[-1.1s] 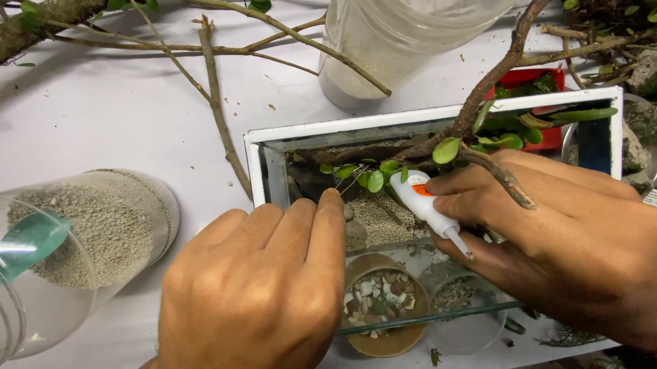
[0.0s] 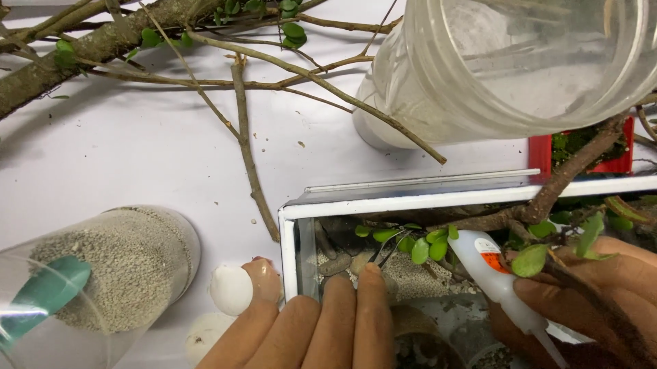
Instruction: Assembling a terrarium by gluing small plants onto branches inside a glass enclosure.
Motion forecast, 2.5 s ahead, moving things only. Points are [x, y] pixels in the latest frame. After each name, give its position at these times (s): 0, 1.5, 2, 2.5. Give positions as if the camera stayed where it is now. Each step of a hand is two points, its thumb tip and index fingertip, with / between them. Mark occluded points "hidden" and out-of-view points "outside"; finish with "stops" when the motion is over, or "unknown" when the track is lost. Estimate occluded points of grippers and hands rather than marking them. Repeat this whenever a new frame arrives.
left hand: [265, 291]/[263, 284] [265, 294]/[262, 288] [264, 295]/[263, 284] [366, 300]/[374, 278]

